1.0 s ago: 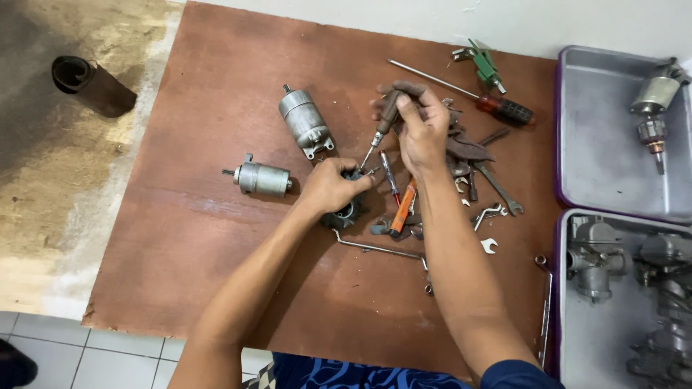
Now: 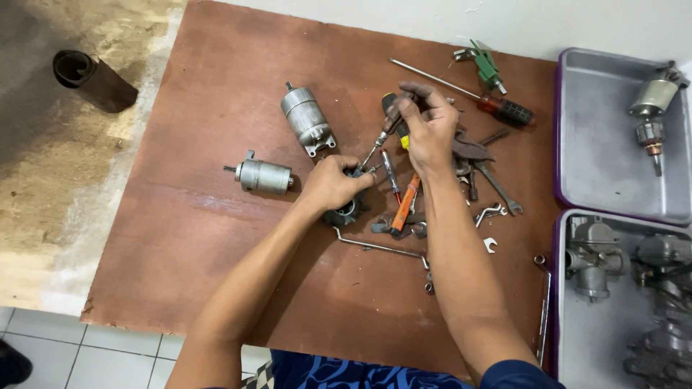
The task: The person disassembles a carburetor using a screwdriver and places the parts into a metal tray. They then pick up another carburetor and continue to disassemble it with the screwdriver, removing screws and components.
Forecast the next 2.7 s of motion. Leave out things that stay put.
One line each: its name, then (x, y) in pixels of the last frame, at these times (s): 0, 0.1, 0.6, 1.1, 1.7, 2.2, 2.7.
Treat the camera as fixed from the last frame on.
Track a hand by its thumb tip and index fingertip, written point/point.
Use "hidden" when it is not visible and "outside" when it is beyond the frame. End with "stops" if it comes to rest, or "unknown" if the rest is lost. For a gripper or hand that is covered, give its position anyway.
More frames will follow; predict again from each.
brown-handled screwdriver: (385, 131) (384, 129) (388, 132) (385, 130) (387, 130) (412, 127) hidden
right hand: (403, 98)/(405, 82) (405, 97)/(406, 76) (403, 99)/(407, 85) (410, 98)/(404, 80) (410, 99)/(404, 80) (423, 90)/(412, 77) (366, 166)/(369, 168)

